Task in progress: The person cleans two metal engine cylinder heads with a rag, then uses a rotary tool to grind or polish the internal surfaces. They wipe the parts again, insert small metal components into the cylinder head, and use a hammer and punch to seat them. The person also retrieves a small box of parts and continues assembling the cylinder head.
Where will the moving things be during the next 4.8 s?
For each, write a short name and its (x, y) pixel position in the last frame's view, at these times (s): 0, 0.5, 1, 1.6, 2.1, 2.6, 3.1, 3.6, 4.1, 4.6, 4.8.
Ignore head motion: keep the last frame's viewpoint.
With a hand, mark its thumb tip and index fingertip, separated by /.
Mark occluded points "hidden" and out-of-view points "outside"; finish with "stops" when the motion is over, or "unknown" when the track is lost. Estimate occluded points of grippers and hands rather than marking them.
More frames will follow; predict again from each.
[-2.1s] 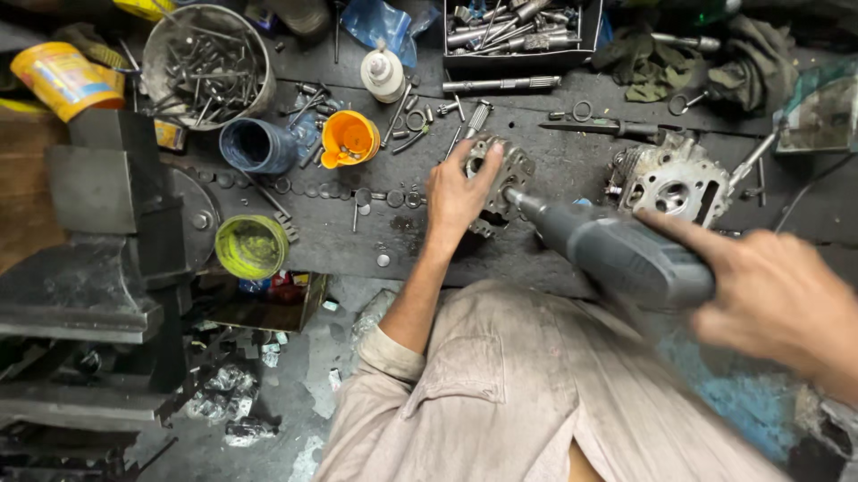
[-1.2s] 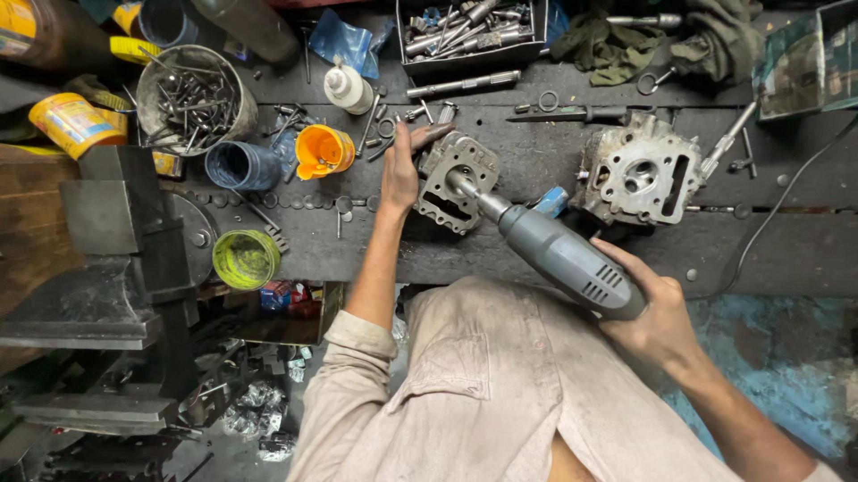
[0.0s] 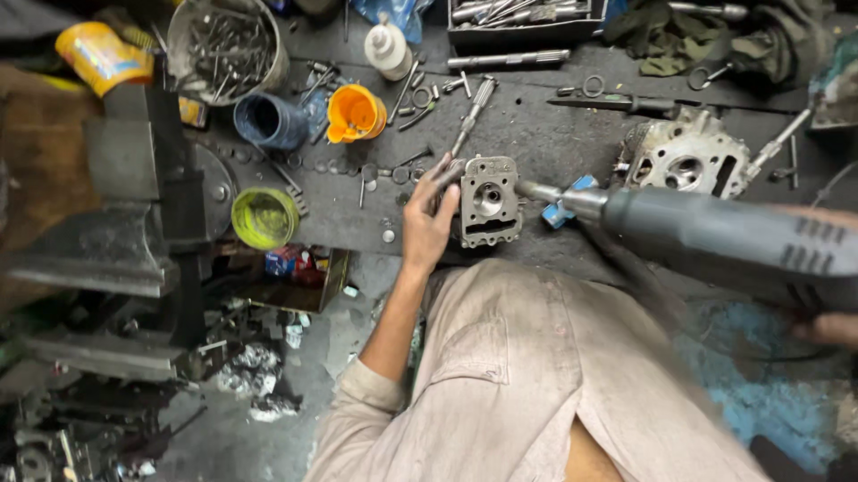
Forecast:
small grey cylinder head: (488, 202) (487, 248) (472, 252) (445, 229) (485, 272) (493, 280) (488, 281) (486, 283) (485, 279) (491, 286) (488, 289)
grey electric drill: (717, 238) (670, 301) (582, 318) (579, 341) (612, 404) (543, 390) (535, 393) (543, 384) (544, 384) (526, 377) (515, 379)
left hand: (456, 189)/(457, 167) (450, 225)/(449, 212) (421, 250)/(438, 213) (399, 230)/(412, 203) (459, 294)/(445, 277) (512, 251)/(516, 234) (511, 249)/(510, 230) (509, 252)/(508, 233) (508, 249)/(508, 231) (514, 249)/(512, 234) (513, 254)/(511, 239)
right hand: (770, 319)/(790, 240) (713, 384)/(709, 310) (632, 384)/(612, 303) (602, 423)/(626, 340) outside/(644, 444) (550, 449)/(571, 395) (541, 449)/(560, 398) (547, 440)/(562, 390) (566, 434)/(573, 382) (514, 410)/(545, 373) (512, 408)/(542, 376)

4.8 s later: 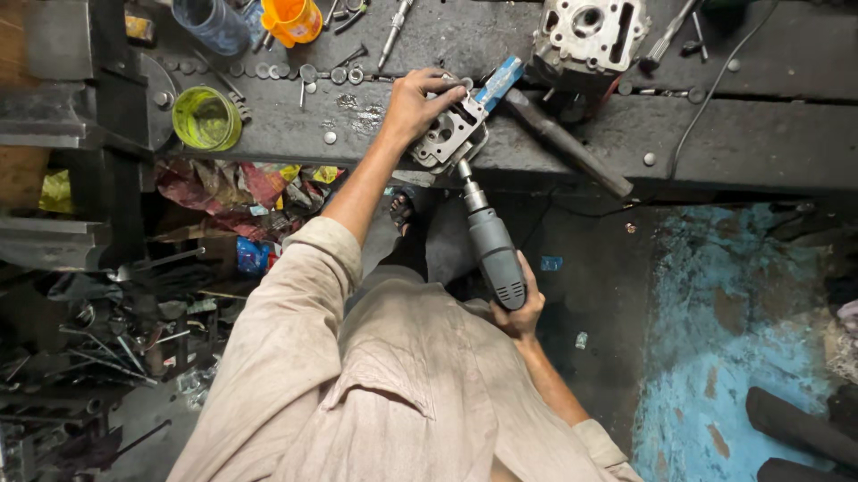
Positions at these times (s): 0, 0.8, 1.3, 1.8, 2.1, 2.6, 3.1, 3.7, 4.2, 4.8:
small grey cylinder head: (449, 133) (424, 140) (439, 148) (442, 151) (440, 151) (424, 148) (424, 152) (384, 139) (394, 129) (392, 126)
grey electric drill: (493, 253) (547, 266) (561, 272) (522, 272) (506, 271) (493, 250) (559, 302) (642, 274) (722, 72) (729, 41)
left hand: (471, 86)/(468, 73) (434, 91)/(426, 76) (412, 153)/(384, 139) (456, 111)/(451, 99) (451, 111)/(446, 99) (430, 106)/(423, 94) (435, 130)/(425, 98) (389, 72)/(380, 49) (417, 171)/(396, 88) (409, 179)/(400, 83)
right hand: (493, 291)/(521, 242) (586, 309)/(575, 261) (571, 326)/(566, 294) (522, 319)/(540, 266) (496, 311)/(521, 259) (537, 290)/(534, 222) (576, 364)/(580, 308) (585, 362)/(610, 318) (681, 170)/(725, 94) (662, 148)/(727, 78)

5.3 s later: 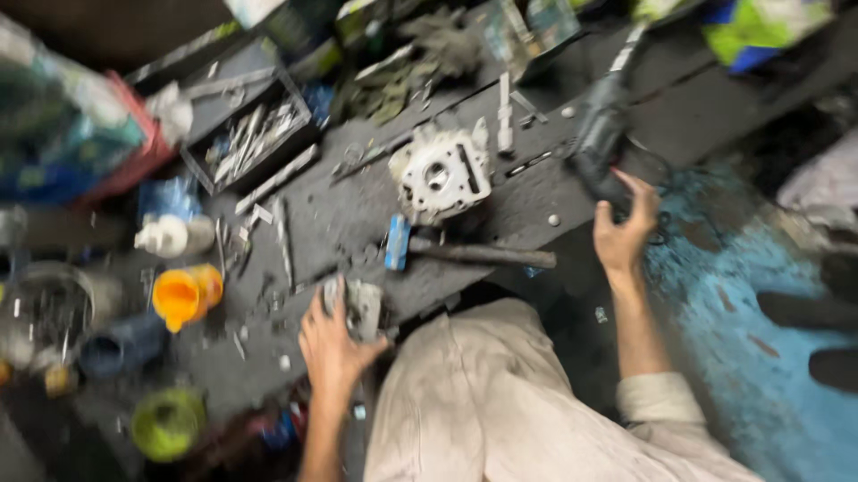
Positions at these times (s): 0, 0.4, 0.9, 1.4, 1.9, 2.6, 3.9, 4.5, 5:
small grey cylinder head: (354, 309) (355, 307) (368, 270) (339, 291) (338, 279) (344, 302) (312, 316) (325, 312) (342, 302)
grey electric drill: (602, 134) (602, 134) (602, 134) (602, 134) (607, 120) (748, 234) (443, 289) (497, 265) (659, 203)
left hand: (383, 344)/(336, 278) (310, 319)/(340, 268) (323, 292)/(358, 259) (275, 280)/(308, 293) (381, 308)/(308, 263) (353, 335)/(331, 270) (259, 319)/(286, 263) (259, 311)/(284, 266) (386, 326)/(330, 267)
right hand: (603, 204)/(617, 178) (576, 185)/(582, 175) (493, 161)/(505, 137) (560, 136)/(563, 127) (583, 180)/(645, 117) (757, 252)/(727, 205) (553, 276)/(462, 232) (593, 288)/(535, 233) (668, 250)/(710, 207)

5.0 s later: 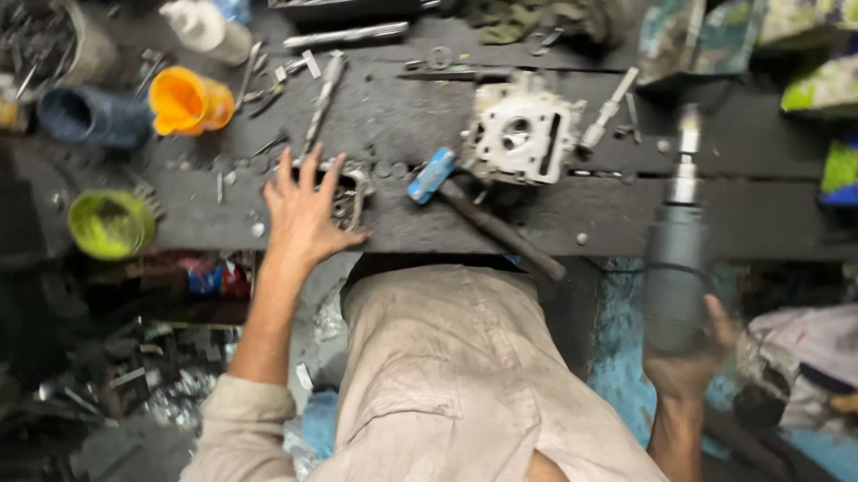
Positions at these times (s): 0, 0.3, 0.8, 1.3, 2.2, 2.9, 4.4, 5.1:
small grey cylinder head: (335, 197) (322, 201) (323, 203) (320, 203) (245, 187) stops
grey electric drill: (676, 274) (633, 252) (667, 211) (707, 172) (691, 197) stops
large silver cylinder head: (520, 134) (520, 134) (520, 134) (520, 134) (520, 134) (520, 134) (520, 134) (411, 113)
olive green rag: (516, 19) (516, 19) (516, 19) (516, 19) hidden (428, 170) (259, 95) (259, 95)
left hand: (364, 242)/(342, 156) (333, 251)/(334, 167) (340, 253)/(335, 169) (335, 253)/(335, 168) (314, 201)/(305, 181) (395, 141)/(453, 123) (392, 150)/(383, 126) (359, 123)/(354, 111)
right hand: (646, 316)/(710, 302) (619, 316)/(650, 275) (647, 269)/(689, 220) (664, 198)/(695, 170) unknown

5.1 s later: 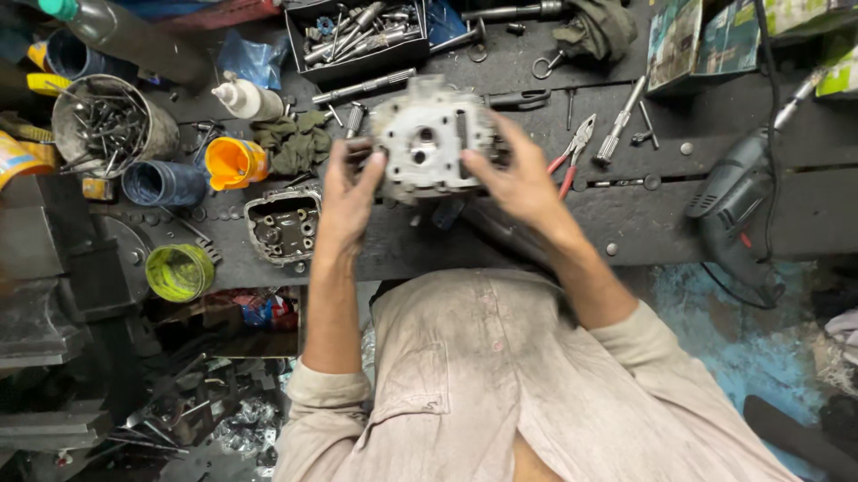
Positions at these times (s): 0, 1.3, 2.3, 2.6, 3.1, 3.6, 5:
large silver cylinder head: (429, 143) (477, 208) (463, 204) (474, 204) (471, 195) (475, 197) (479, 194)
blue-headed hammer: (493, 228) (556, 209) (583, 236) (583, 236) (562, 220) (604, 214) (712, 137)
knurled steel punch: (354, 120) (354, 120) (358, 161) (434, 194) (472, 208) (467, 192) (478, 178)
left hand: (383, 157)/(377, 147) (427, 203)/(412, 204) (377, 172)/(379, 146) (432, 209)/(445, 181) (450, 216)/(471, 189) (442, 205)/(466, 177) (455, 187)/(469, 165)
right hand: (464, 159)/(481, 112) (552, 223)/(563, 193) (492, 196)/(512, 190) (494, 194)/(512, 185) (539, 217)/(559, 198) (583, 227)/(602, 198) (717, 392)/(699, 346)

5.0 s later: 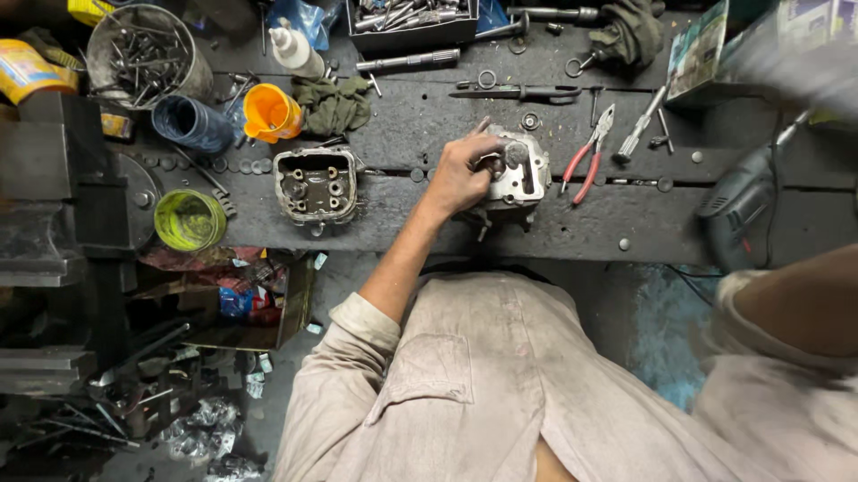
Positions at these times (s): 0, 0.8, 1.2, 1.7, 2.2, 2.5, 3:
large silver cylinder head: (512, 171) (514, 172) (512, 172) (509, 173) (513, 175) (506, 177) (495, 194)
blue-headed hammer: (798, 67) (669, 206) (777, 184) (581, 210) (632, 187) (600, 190) (634, 230)
knurled steel punch: (512, 155) (517, 156) (514, 156) (505, 152) (512, 155) (495, 155) (408, 97)
left hand: (488, 163)/(506, 141) (485, 169)/(508, 146) (496, 166)/(504, 145) (488, 165)/(496, 145) (484, 169)/(499, 148) (490, 166)/(493, 146) (445, 133)/(431, 97)
right hand: (800, 301)/(784, 255) (714, 280)/(691, 230) (672, 245)/(665, 211) (562, 219)/(557, 206) (595, 218)/(582, 213) (588, 202)/(578, 198) (613, 227)/(644, 213)

